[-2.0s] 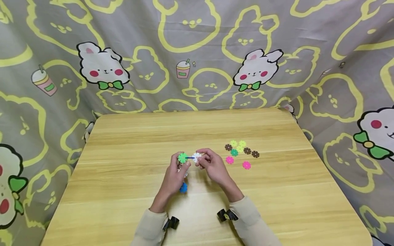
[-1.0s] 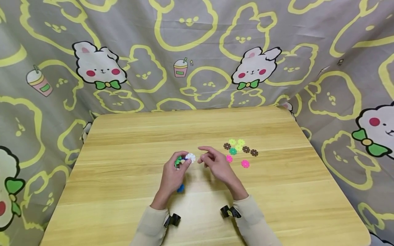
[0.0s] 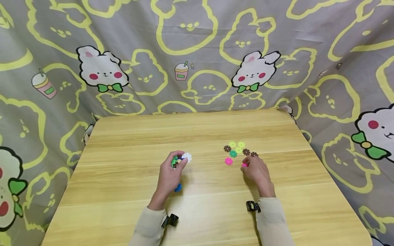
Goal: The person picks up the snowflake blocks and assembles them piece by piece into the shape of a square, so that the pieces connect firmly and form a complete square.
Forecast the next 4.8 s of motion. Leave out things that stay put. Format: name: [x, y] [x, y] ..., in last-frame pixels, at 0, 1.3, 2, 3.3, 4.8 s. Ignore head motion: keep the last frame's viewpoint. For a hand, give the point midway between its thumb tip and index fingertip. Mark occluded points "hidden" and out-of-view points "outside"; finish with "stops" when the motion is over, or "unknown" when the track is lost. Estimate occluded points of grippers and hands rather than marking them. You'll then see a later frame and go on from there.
pink snowflake block: [244, 165] [204, 157] [199, 158] [197, 161] [194, 157]
right hand: [244, 166] [203, 159] [199, 161] [197, 163] [230, 162]

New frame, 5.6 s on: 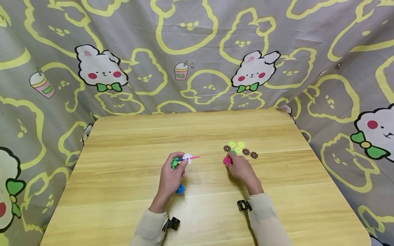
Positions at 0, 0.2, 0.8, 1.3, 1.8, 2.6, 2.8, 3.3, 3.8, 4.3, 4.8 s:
multicolored snowflake block assembly: [177, 163] [177, 163] [177, 163] [177, 164] [177, 164] [185, 165] [192, 171] [193, 179] [186, 177] stops
pink snowflake block: [195, 157] [195, 157] [196, 157] [195, 158] [195, 158] [199, 154] [201, 156] [194, 165] [184, 161] [179, 160] [179, 161]
pink snowflake block: [227, 161] [223, 156] [206, 154] [203, 155] [202, 155] [204, 149] [204, 149] [193, 158] [183, 153] [178, 153] [179, 153]
left hand: [186, 158] [187, 157] [187, 158] [187, 158] [187, 158] [185, 157] [185, 156] [194, 158] [183, 157] [178, 156] [179, 156]
right hand: [226, 163] [220, 157] [206, 153] [203, 155] [201, 155] [206, 148] [206, 148] [193, 155] [212, 151] [231, 154] [233, 159]

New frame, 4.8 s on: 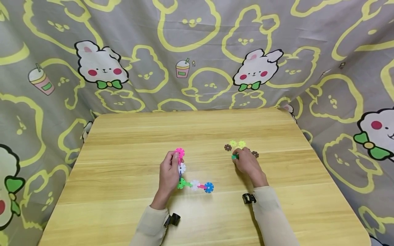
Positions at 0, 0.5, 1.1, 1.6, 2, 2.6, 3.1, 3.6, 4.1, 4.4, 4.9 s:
pink snowflake block: [180, 161] [182, 161] [185, 162] [187, 164] [187, 165] [187, 166] [183, 164] stops
pink snowflake block: [180, 152] [181, 153] [185, 155] [187, 156] [188, 157] [188, 158] [184, 156] stops
teal snowflake block: [235, 156] [230, 158] [201, 152] [196, 155] [195, 157] [195, 159] [192, 157] stops
left hand: [180, 155] [181, 156] [185, 157] [186, 158] [187, 159] [187, 160] [183, 159] stops
right hand: [234, 158] [228, 160] [201, 155] [195, 158] [195, 160] [194, 161] [209, 152] [241, 146] [255, 153] [256, 155] [254, 161]

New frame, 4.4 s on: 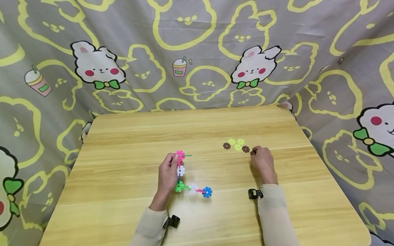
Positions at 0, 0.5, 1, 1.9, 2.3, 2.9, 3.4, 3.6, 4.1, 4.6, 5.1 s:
pink snowflake block: [180, 155] [180, 155] [179, 156] [180, 156] [181, 156] [183, 157] [182, 158] [181, 162] [174, 162] stops
teal snowflake block: [188, 155] [188, 156] [187, 157] [188, 156] [188, 156] [190, 156] [188, 157] [186, 158] [180, 156] stops
brown snowflake block: [253, 152] [251, 156] [235, 152] [196, 155] [194, 155] [195, 154] [194, 154] [193, 155] [186, 153] [187, 155] [189, 156]
left hand: [179, 157] [179, 158] [178, 158] [180, 158] [180, 158] [182, 158] [190, 154] [193, 156] [185, 153] [186, 155] [187, 156]
right hand: [255, 153] [253, 159] [236, 152] [196, 155] [194, 156] [195, 155] [195, 154] [194, 156] [228, 149] [250, 149] [246, 152]

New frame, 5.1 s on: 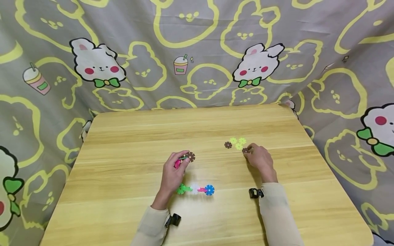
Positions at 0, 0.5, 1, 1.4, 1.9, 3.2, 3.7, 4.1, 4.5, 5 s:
brown snowflake block: [246, 150] [223, 154] [205, 156] [201, 158] [202, 160] [198, 157] stops
right hand: [248, 151] [227, 156] [208, 158] [204, 160] [203, 162] [231, 145] [239, 145] [239, 148] [239, 151] [240, 155]

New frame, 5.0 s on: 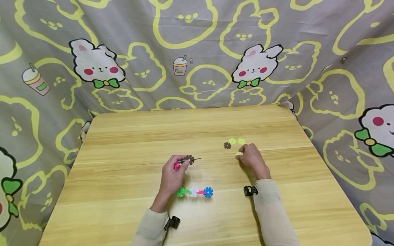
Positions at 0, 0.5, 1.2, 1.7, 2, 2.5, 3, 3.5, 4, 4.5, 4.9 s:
multicolored snowflake block assembly: [185, 181] [185, 182] [183, 181] [182, 180] [181, 180] [182, 181] [184, 181] [183, 179] [183, 179] [197, 175] [199, 183]
pink snowflake block: hidden hidden hidden hidden hidden hidden hidden hidden hidden [190, 174] [191, 185]
pink snowflake block: [177, 166] [177, 166] [175, 166] [174, 165] [173, 166] [175, 166] [176, 166] [175, 165] [175, 165] [187, 170] [189, 182]
yellow snowflake block: [239, 154] [239, 155] [234, 152] [208, 154] [203, 156] [201, 157] [201, 157] [201, 158] [200, 156] [203, 147] [194, 153]
right hand: [239, 155] [240, 156] [231, 154] [209, 153] [203, 155] [200, 157] [201, 157] [199, 158] [200, 155] [204, 146] [196, 152]

